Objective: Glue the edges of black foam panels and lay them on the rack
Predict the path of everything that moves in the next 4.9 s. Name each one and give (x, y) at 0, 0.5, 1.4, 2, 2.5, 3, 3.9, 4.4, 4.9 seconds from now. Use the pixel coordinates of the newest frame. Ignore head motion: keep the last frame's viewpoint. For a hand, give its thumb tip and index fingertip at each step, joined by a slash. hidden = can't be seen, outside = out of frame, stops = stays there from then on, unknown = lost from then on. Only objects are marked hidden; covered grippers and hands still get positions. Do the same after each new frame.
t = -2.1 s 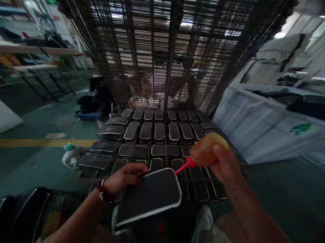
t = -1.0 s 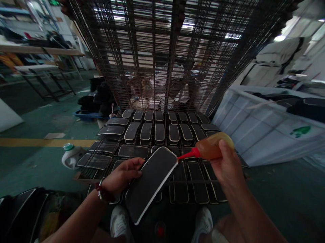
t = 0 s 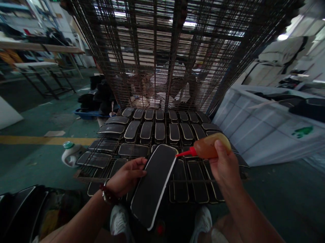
glue squeeze bottle with red nozzle: (209, 147) (202, 151) (190, 166) (197, 157) (193, 156) (193, 155) (214, 179) (189, 219) outside
black foam panel with white edge: (154, 184) (152, 184) (146, 172) (146, 159) (146, 151) (146, 152) (146, 162) (164, 187) (171, 220)
left hand: (149, 174)/(149, 165) (148, 170)/(147, 163) (140, 162)/(138, 157) (134, 157)/(135, 149) (136, 152)/(133, 147) (135, 152)/(133, 147) (143, 171)/(139, 172) (168, 200)/(168, 204) (137, 201)/(140, 198)
right hand: (218, 140)/(216, 140) (208, 145)/(208, 142) (194, 164)/(196, 148) (201, 155)/(205, 144) (196, 158)/(203, 145) (195, 157)/(206, 143) (228, 176)/(216, 169) (199, 216)/(189, 202) (220, 226)/(201, 214)

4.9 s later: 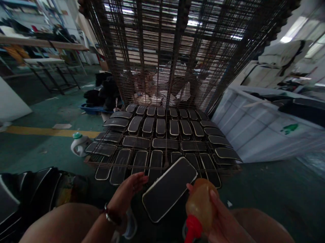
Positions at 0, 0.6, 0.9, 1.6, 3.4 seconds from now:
glue squeeze bottle with red nozzle: (201, 206) (214, 176) (220, 160) (217, 159) (201, 195)
black foam panel with white edge: (169, 189) (161, 187) (159, 198) (157, 193) (148, 173)
left hand: (141, 177)/(144, 175) (156, 191)/(162, 179) (153, 199)/(161, 189) (152, 194)/(162, 182) (143, 163)/(145, 159)
right hand: (206, 191)/(193, 186) (222, 164)/(211, 162) (226, 152)/(221, 147) (222, 154)/(222, 150) (204, 202)/(208, 176)

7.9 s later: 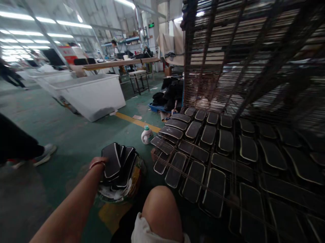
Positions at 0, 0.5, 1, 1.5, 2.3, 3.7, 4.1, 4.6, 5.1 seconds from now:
black foam panel with white edge: hidden hidden (173, 151) outside outside outside outside outside (245, 242)

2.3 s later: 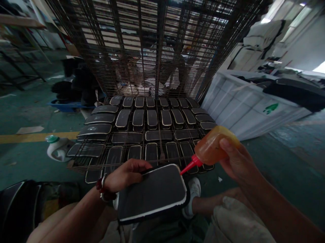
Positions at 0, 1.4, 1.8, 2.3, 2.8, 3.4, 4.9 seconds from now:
glue squeeze bottle with red nozzle: (214, 146) (218, 153) (221, 149) (214, 153) (205, 169) (198, 187) hidden
black foam panel with white edge: (152, 192) (149, 187) (149, 187) (147, 189) (146, 186) (144, 176) (140, 149)
left hand: (145, 183)/(154, 177) (141, 178)/(148, 168) (143, 177)/(147, 167) (145, 174)/(147, 165) (144, 171)/(145, 162) (138, 164)/(138, 158) (128, 150)/(123, 145)
right hand: (219, 139)/(215, 134) (226, 144)/(223, 140) (228, 139)/(225, 138) (221, 147)/(221, 144) (211, 166)/(210, 157) (203, 189)/(200, 167) unknown

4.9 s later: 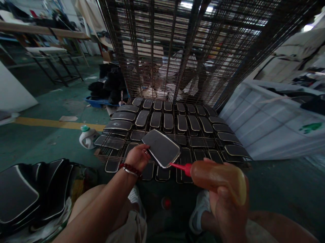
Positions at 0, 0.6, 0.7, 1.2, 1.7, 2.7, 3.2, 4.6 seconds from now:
glue squeeze bottle with red nozzle: hidden (216, 165) (239, 159) (257, 175) (205, 194) (212, 201) (254, 163) (247, 170)
black foam panel with white edge: (161, 148) (154, 143) (153, 143) (165, 153) (168, 163) (179, 191) (180, 201) (177, 193)
left hand: (150, 147)/(147, 142) (146, 147)/(142, 143) (146, 147)/(142, 144) (164, 162)/(159, 161) unknown

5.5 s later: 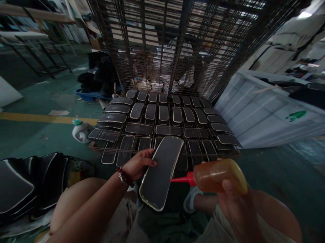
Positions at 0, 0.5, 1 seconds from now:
glue squeeze bottle with red nozzle: (217, 176) (206, 178) (196, 179)
black foam panel with white edge: (161, 172) (158, 165) (156, 157)
left hand: (158, 167)/(163, 156) (154, 160)/(158, 151) (153, 154)/(152, 147)

